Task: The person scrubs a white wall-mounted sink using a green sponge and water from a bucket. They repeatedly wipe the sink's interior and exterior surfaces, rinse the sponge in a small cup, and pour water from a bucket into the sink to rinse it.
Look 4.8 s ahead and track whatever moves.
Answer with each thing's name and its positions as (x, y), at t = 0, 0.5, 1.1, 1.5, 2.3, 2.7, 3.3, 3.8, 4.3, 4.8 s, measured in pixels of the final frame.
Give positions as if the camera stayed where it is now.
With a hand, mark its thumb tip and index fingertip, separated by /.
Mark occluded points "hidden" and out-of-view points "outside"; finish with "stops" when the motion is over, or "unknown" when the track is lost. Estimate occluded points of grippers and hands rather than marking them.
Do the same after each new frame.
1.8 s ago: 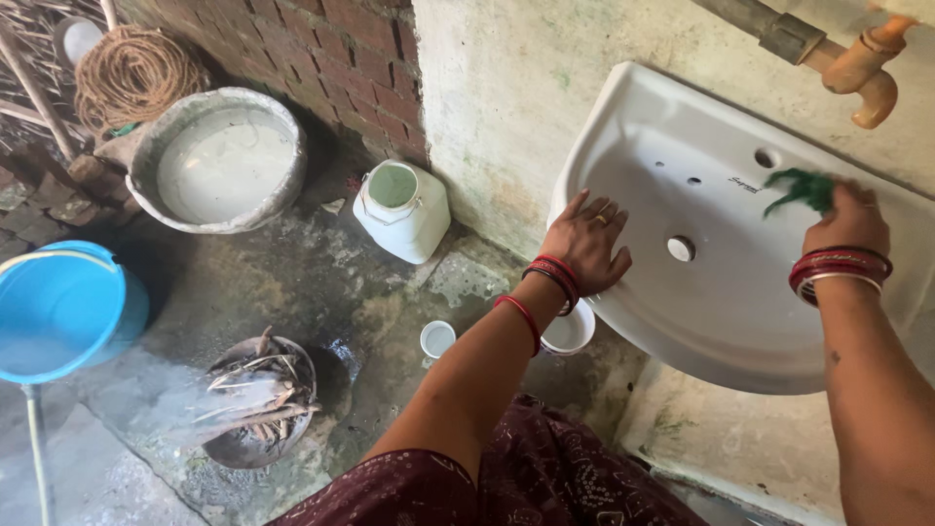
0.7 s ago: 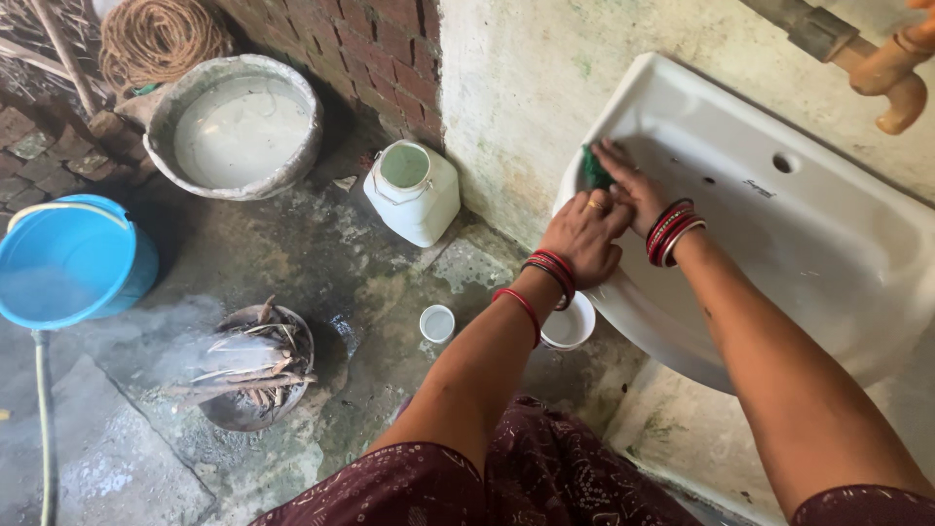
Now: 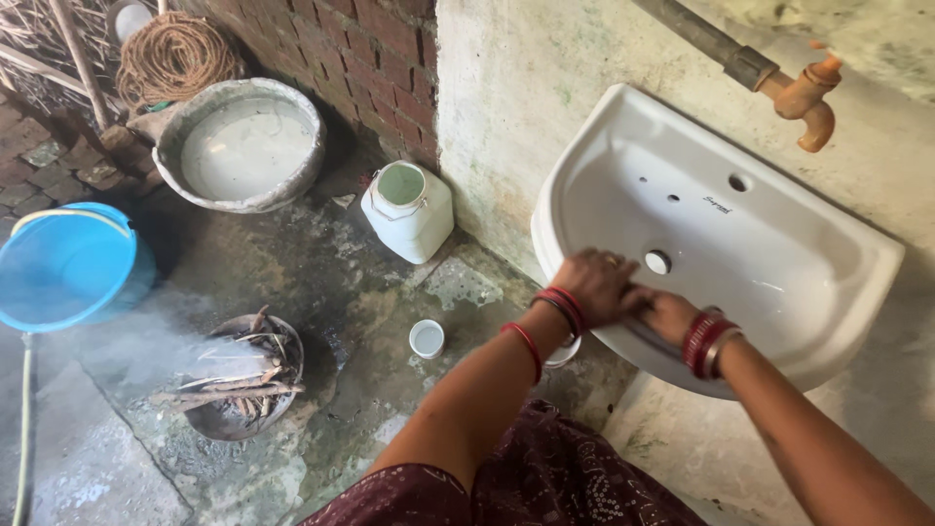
green scrubbing sponge: hidden hidden (672, 320) (673, 323) (660, 334) (652, 332) (647, 326) (678, 348) (628, 315) (583, 284)
left hand: (649, 293)/(627, 266) (647, 307)/(636, 274) (635, 296)/(623, 265) (629, 296)/(620, 267) (643, 333)/(638, 293) (641, 336)/(637, 303) (636, 331)/(633, 302) (636, 339)/(636, 301) (612, 316)/(601, 275) (586, 320)/(572, 281)
right hand: (634, 310)/(624, 306) (623, 307)/(618, 299) (676, 325)/(679, 320) (682, 330)/(683, 326) (657, 347)/(660, 323) (649, 336)/(648, 318) (645, 334)/(644, 317) (681, 368)/(685, 342) (617, 319)/(612, 296) (592, 309)/(583, 292)

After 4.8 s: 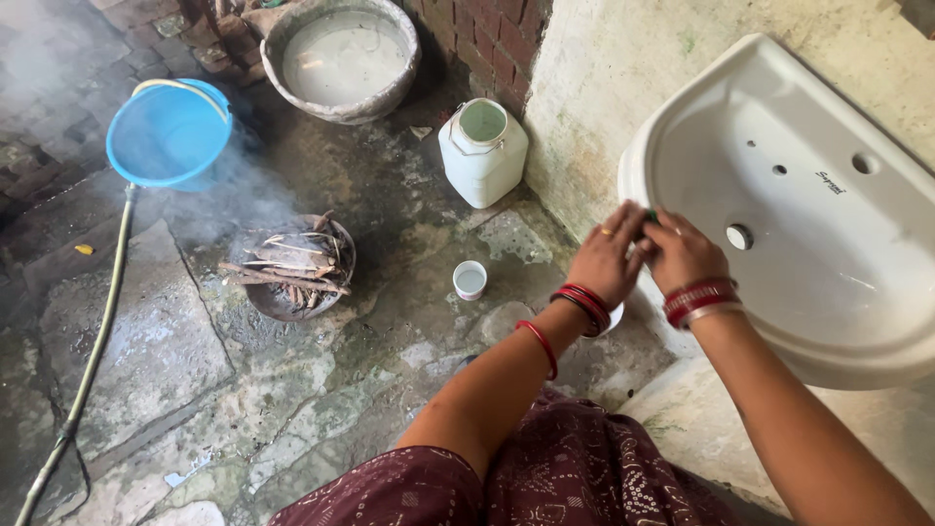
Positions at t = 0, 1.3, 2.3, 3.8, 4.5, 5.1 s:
green scrubbing sponge: (649, 218) (684, 264) (835, 314) (842, 176) (771, 127) (678, 115)
left hand: (649, 243)/(642, 209) (679, 269)/(679, 243) (685, 264)/(665, 245) (689, 256)/(673, 245) (687, 207)/(690, 154) (665, 204)/(681, 140)
right hand: (652, 243)/(647, 226) (690, 278)/(693, 268) (846, 324)/(852, 313) (849, 193)/(855, 190) (773, 142)/(783, 125) (685, 133)/(688, 93)

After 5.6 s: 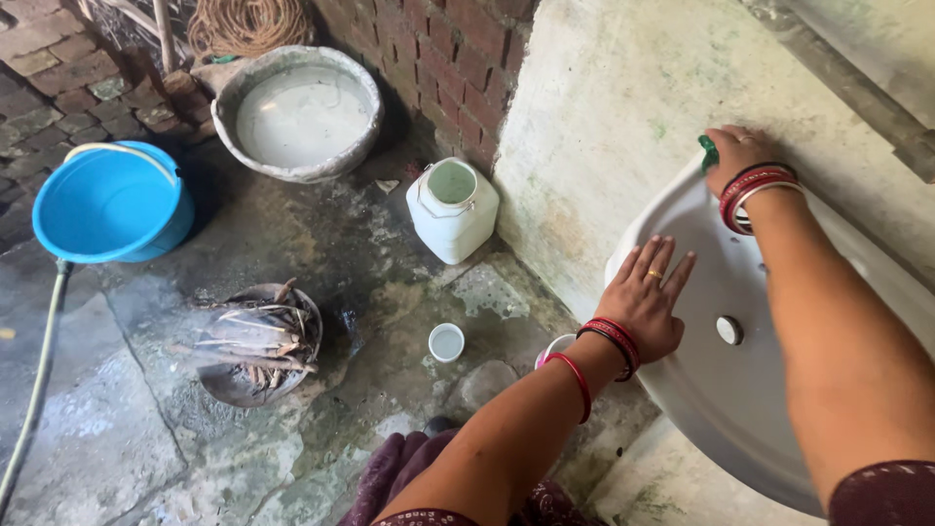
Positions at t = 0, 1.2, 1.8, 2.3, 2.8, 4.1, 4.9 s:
green scrubbing sponge: (710, 150) (805, 410) (797, 387) (759, 372) (743, 354) (736, 397) (836, 434)
left hand: (672, 317)/(687, 249) (708, 346)/(710, 306) (709, 343)/(711, 297) (709, 347)/(710, 301) (715, 346)/(714, 300) (712, 328)/(718, 287) (694, 316)/(695, 311)
right hand: (714, 165)/(706, 132) (806, 415)/(791, 399) (773, 403)/(773, 389) (738, 377)/(745, 346) (730, 364)/(730, 336) (739, 398)/(724, 389) (825, 455)/(813, 440)

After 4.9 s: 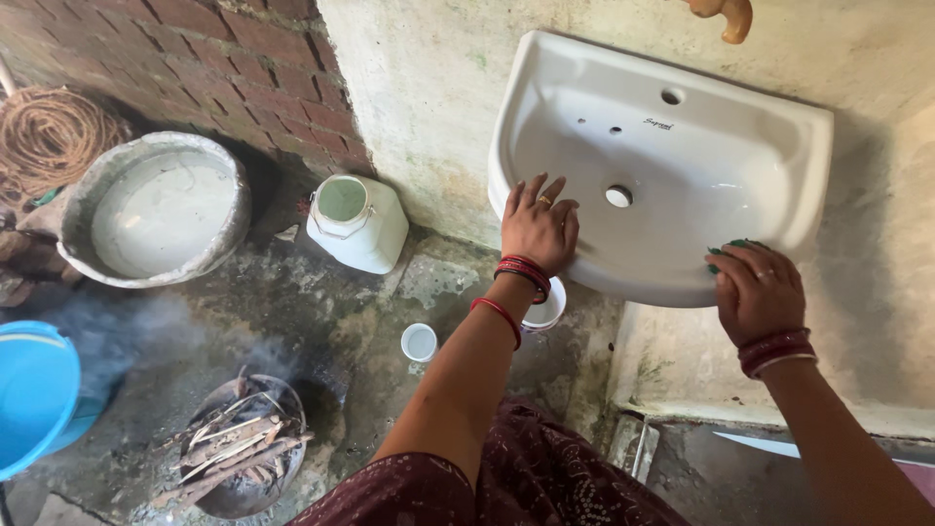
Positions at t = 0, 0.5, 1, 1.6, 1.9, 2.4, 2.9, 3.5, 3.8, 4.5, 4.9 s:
green scrubbing sponge: (728, 251) hidden hidden hidden (658, 255) (644, 279) (626, 245) (596, 285) (694, 274) stops
left hand: (571, 212)/(573, 206) (618, 264)/(611, 261) (634, 266)/(621, 258) (621, 283)/(615, 271) (617, 269)/(616, 251) (617, 262)/(605, 260) (619, 232)/(613, 219) (587, 266)/(595, 240) (586, 263)/(591, 240) (579, 264)/(575, 253) (572, 267)/(577, 253)
right hand: (726, 273)/(715, 266) (644, 280)/(641, 266) (649, 284)/(647, 265) (631, 292)/(629, 271) (626, 274)/(624, 252) (637, 274)/(647, 261) (634, 258)/(640, 246) (604, 296)/(607, 279) (704, 281)/(694, 262) (609, 261)/(602, 247) (700, 291)/(685, 275)

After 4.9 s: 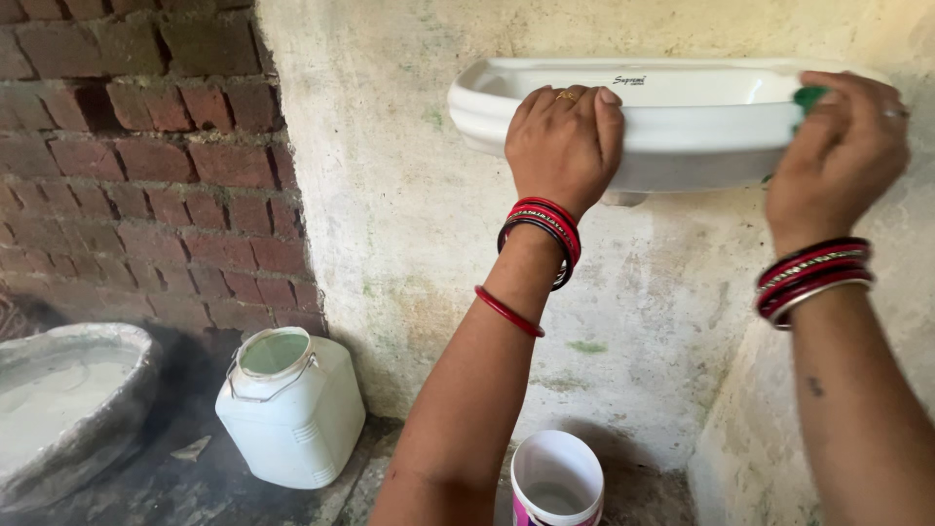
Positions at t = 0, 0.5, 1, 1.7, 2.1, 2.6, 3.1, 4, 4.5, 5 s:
green scrubbing sponge: (808, 99) (634, 121) (590, 100) (511, 95) (613, 110) (492, 136) (489, 141) (696, 96) (693, 109) (852, 114)
left hand: (601, 88)/(601, 110) (633, 110)/(621, 98) (570, 86)/(586, 72) (527, 108)/(511, 66) (631, 112)/(576, 83) (511, 157)/(473, 142) (488, 146)/(478, 128) (709, 119)/(682, 71) (701, 153)/(693, 85) (661, 102)/(624, 115)
right hand: (839, 113)/(796, 97) (682, 103)/outside (674, 91)/(671, 95) (701, 80)/(717, 91) (707, 77)/(732, 87) (687, 84)/(709, 86) (711, 73)/(735, 87) (728, 53)/(703, 86) (680, 121)/(678, 67) (894, 113)/(883, 73)

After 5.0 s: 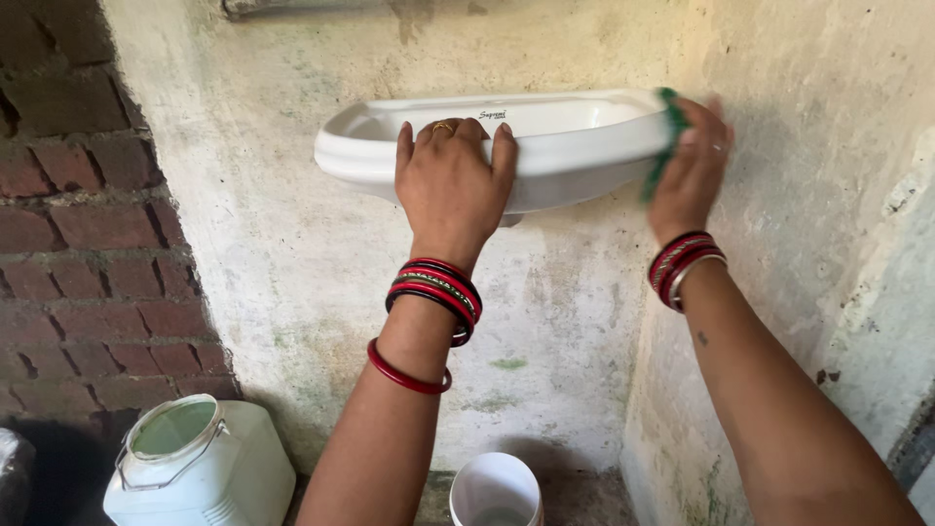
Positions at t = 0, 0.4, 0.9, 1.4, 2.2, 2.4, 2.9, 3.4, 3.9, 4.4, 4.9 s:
green scrubbing sponge: (668, 131) (675, 164) (669, 155) (629, 121) (523, 164) (531, 164) (552, 165) (575, 166) (558, 174) (582, 176) (609, 179)
left hand: (502, 128)/(478, 141) (499, 129)/(480, 141) (498, 128)/(479, 136) (483, 128)/(484, 139) (478, 110)/(480, 134) (481, 119)/(484, 140) (483, 118)/(485, 129) (490, 114)/(491, 121) (486, 119)/(506, 117) (492, 119)/(502, 119) (487, 124)/(496, 127)
right hand: (694, 129)/(684, 97) (659, 180)/(694, 156) (643, 177)/(683, 149) (631, 137)/(630, 104) (485, 210)/(495, 166) (513, 216)/(481, 197) (514, 216)/(489, 195) (569, 206)/(549, 180) (585, 207)/(540, 191) (514, 232)/(470, 212) (609, 197)/(579, 176)

